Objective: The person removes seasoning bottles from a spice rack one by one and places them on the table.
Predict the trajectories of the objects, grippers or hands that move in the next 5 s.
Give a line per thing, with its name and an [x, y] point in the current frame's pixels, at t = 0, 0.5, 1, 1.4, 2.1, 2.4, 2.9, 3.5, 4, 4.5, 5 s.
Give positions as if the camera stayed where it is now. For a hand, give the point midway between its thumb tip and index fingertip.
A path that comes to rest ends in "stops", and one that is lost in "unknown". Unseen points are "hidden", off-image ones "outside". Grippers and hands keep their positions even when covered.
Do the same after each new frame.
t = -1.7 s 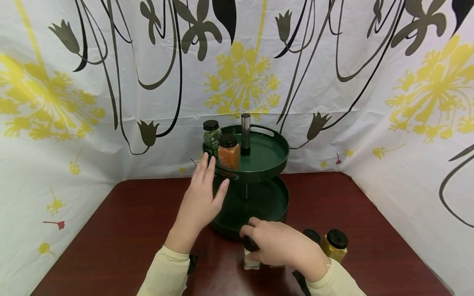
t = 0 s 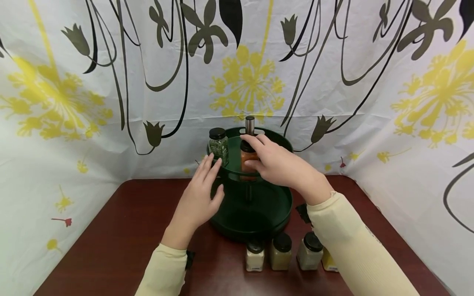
orange spice jar with black lid: [250, 157] [245, 140] [239, 158] [234, 190] [230, 216] [230, 228] [231, 245] [229, 254] stops
right hand: [247, 150] [250, 132] [245, 150] [239, 183] [230, 209] [230, 222] [231, 237] [230, 250] stops

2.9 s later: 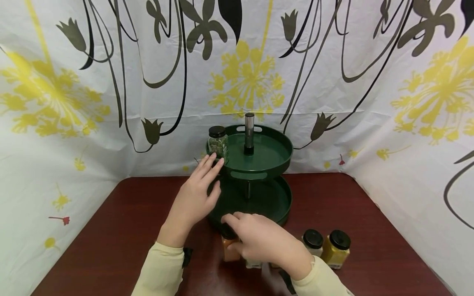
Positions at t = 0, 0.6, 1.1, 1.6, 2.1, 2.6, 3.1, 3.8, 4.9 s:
orange spice jar with black lid: [231, 243] [229, 252] stops
right hand: [231, 235] [229, 248] [232, 250] [230, 250] [229, 251] [227, 251] [236, 238] [238, 241] [241, 241]

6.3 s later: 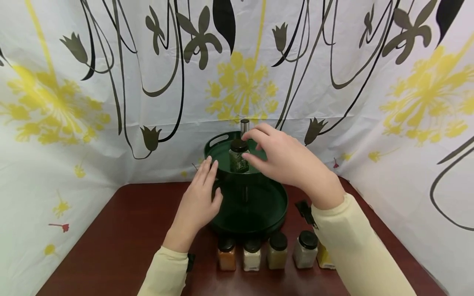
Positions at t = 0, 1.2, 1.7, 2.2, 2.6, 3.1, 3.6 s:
green herb jar with black lid: [239, 156] [237, 150] [239, 147] [243, 158] [222, 190] [199, 236] [200, 253]
right hand: [248, 150] [237, 136] [240, 131] [245, 141] [220, 175] [196, 227] [201, 249]

